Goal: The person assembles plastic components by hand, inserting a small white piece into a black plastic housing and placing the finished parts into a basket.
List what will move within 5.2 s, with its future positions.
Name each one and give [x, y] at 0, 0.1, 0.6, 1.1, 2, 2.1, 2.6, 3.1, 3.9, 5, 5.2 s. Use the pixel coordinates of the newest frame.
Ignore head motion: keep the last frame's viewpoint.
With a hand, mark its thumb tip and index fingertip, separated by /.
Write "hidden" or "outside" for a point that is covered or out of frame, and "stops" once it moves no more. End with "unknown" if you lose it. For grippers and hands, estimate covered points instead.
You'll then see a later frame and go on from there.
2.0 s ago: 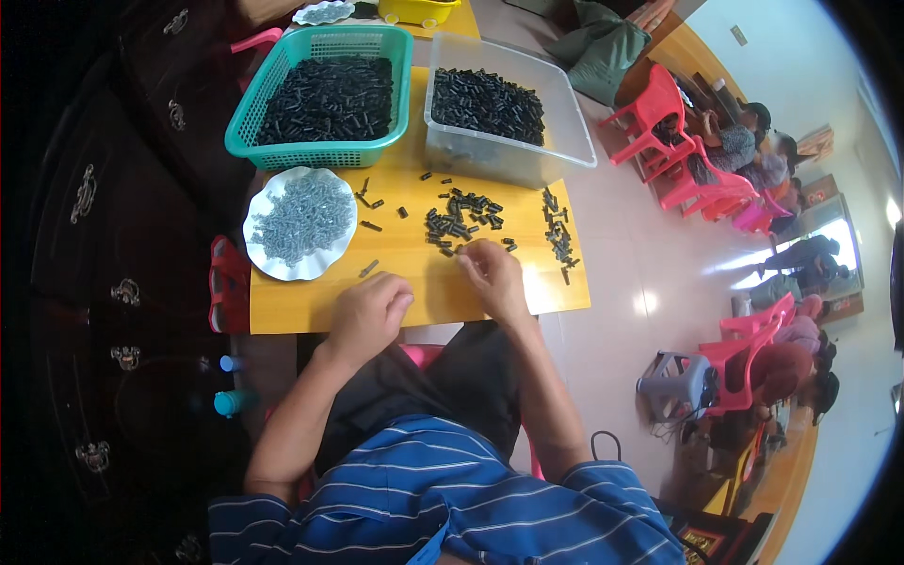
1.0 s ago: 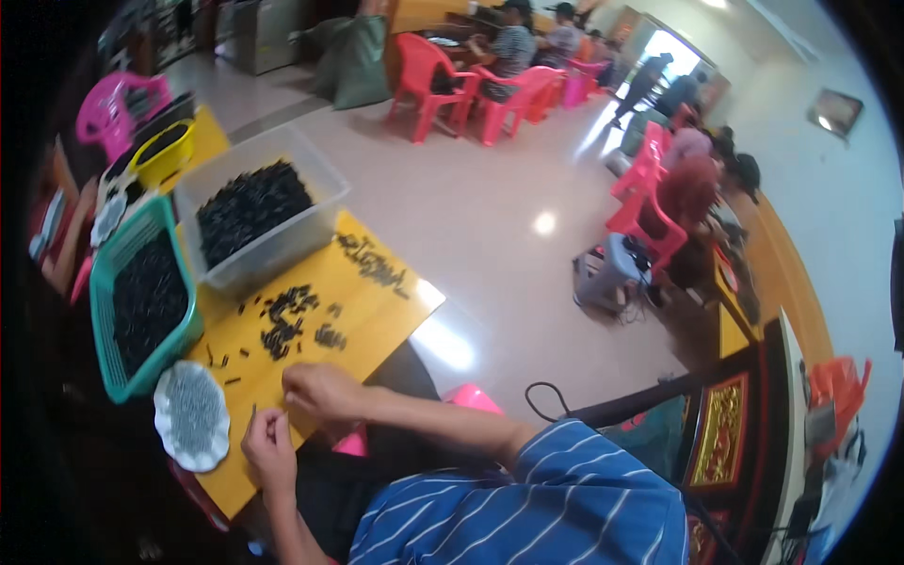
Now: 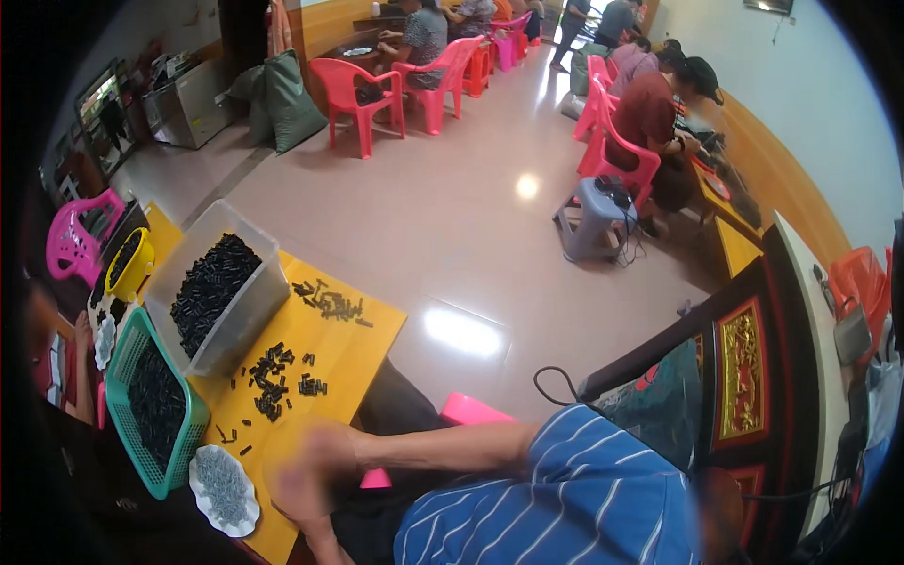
small black plastic tube housing: hidden hidden hidden hidden [322, 400] [324, 398] [320, 410] [315, 426] [319, 433] [322, 435] [321, 441]
left hand: [300, 463]/[298, 463] [300, 461]/[297, 461] [308, 456]/[302, 452] [306, 449]/[301, 443] [291, 424]/[284, 418] [293, 407]/[283, 402] [297, 415]/[295, 412] [306, 430]/[306, 425] [305, 435]/[303, 432] [307, 437]/[307, 437] [308, 441]/[308, 439]
right hand: [300, 445]/[305, 448] [300, 445]/[305, 449] [303, 443]/[307, 450] [305, 439]/[305, 443] [324, 391]/[322, 392] [326, 390]/[324, 391] [322, 401]/[321, 403] [319, 417]/[317, 418] [322, 424]/[322, 427] [324, 435]/[320, 435] [323, 439]/[319, 440]

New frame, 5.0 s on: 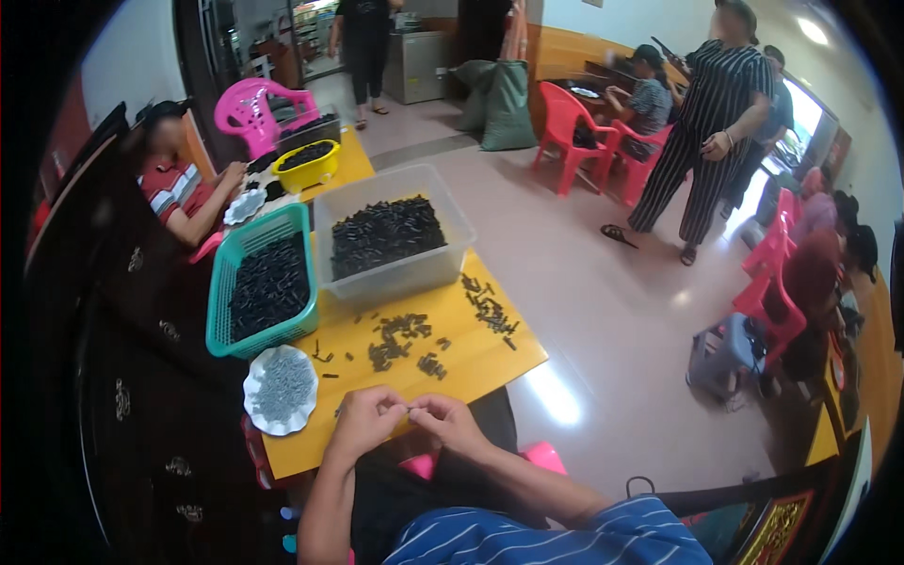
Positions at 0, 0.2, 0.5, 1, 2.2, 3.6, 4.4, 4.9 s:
left hand: [396, 403]/[395, 403] [396, 408]/[395, 406] [400, 410]/[400, 408] [401, 411]/[400, 408] [413, 411]/[412, 391] [406, 406]/[409, 389] [403, 408]/[407, 392] [419, 405]/[417, 385]
right hand: [411, 411]/[406, 408] [408, 413]/[403, 412] [409, 411]/[406, 415] [411, 411]/[405, 415] [417, 396]/[407, 399] [409, 391]/[395, 402] [407, 393]/[394, 405] [423, 395]/[406, 400]

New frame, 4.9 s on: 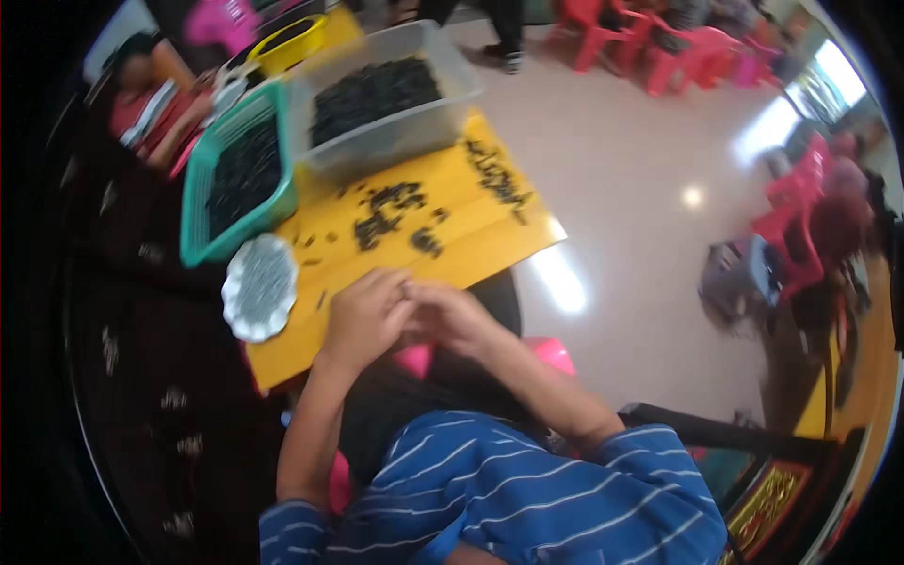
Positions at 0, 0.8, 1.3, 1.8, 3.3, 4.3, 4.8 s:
left hand: [402, 298]/[399, 273] [397, 306]/[392, 282] [393, 310]/[391, 287] [377, 296]/[377, 295] [382, 302]/[380, 298] [377, 299]/[376, 291] [375, 301]/[371, 298]
right hand: [408, 285]/[388, 292] [408, 287]/[381, 293] [401, 289]/[386, 304] [393, 297]/[388, 312] [404, 291]/[398, 315] [401, 290]/[394, 312] [393, 298]/[394, 317]

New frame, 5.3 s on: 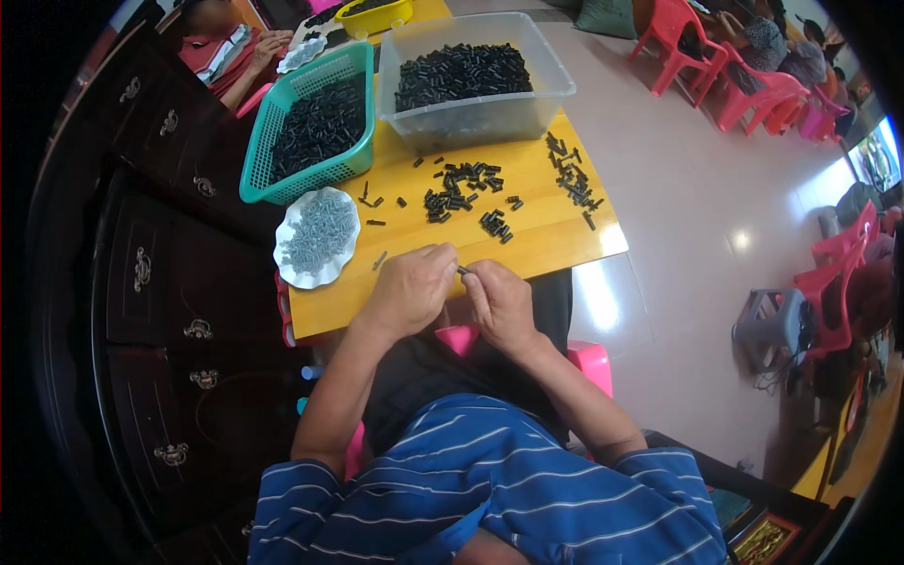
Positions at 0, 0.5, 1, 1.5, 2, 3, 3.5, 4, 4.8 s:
left hand: [454, 264]/[446, 262] [455, 260]/[462, 244] [458, 263]/[465, 235] [467, 273]/[472, 242] [468, 274]/[472, 245] [468, 272]/[471, 255] [465, 275]/[469, 256] [439, 268]/[440, 261] [427, 296]/[432, 282]
right hand: [467, 273]/[470, 275] [480, 260]/[463, 269] [481, 259]/[467, 265] [482, 257]/[461, 259] [482, 258]/[461, 259] [483, 260]/[462, 260] [477, 262]/[458, 265] [470, 274]/[448, 281] [407, 322]/[381, 330]

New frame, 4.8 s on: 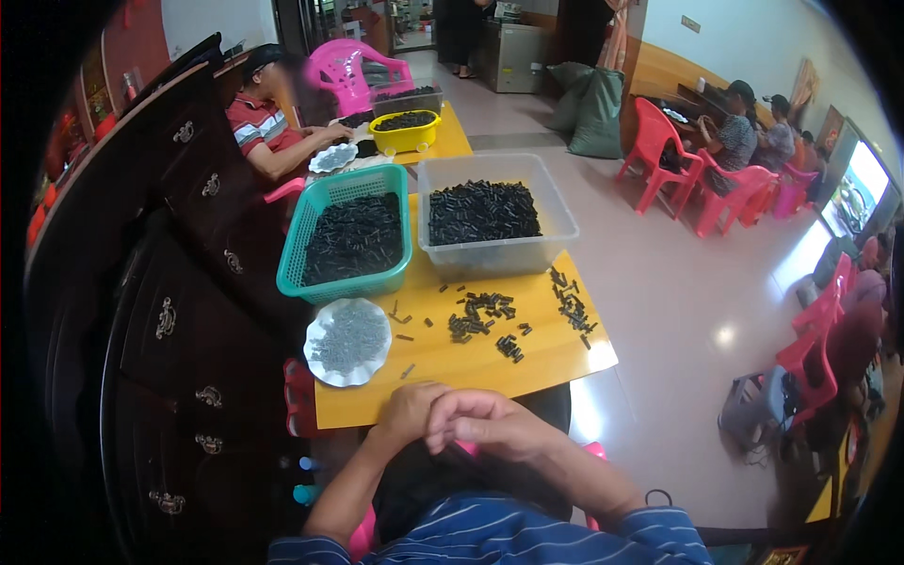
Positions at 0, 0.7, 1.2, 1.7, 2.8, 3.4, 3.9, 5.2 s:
left hand: [447, 405]/[451, 394] [449, 402]/[449, 398] [450, 400]/[450, 397] [450, 399]/[450, 396] [366, 353]/[364, 336] [362, 355]/[361, 336] [361, 354]/[360, 340] [343, 344]/[342, 337]
right hand: [461, 419]/[433, 426] outside [521, 362]/[526, 357] [517, 354]/[529, 348] [491, 320]/[491, 318] [486, 337]/[483, 332] [454, 368]/[444, 348] [437, 407]/[433, 398]

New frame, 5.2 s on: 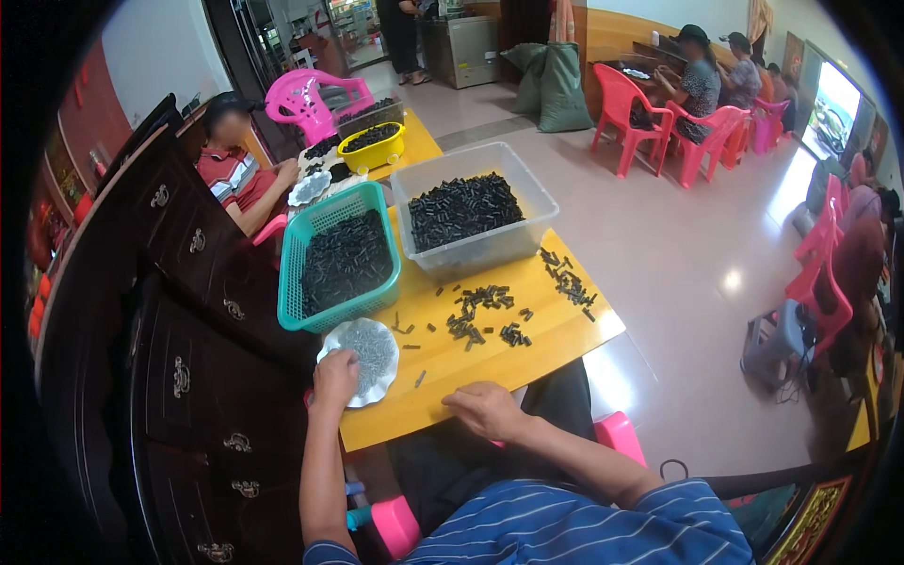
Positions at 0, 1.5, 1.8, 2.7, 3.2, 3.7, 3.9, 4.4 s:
left hand: [355, 363]/[353, 357] [350, 356]/[349, 349] [351, 352]/[351, 345] [481, 309]/[481, 306] [453, 309]/[455, 300] [453, 405]/[457, 392] [457, 410]/[461, 396] [462, 413]/[465, 402]
right hand: [456, 406]/[451, 398] [451, 469]/[443, 466] [457, 467]/[450, 463] [463, 468]/[457, 461] [463, 451]/[456, 445] [463, 414]/[453, 419] [464, 414]/[456, 416] [465, 415]/[461, 415]

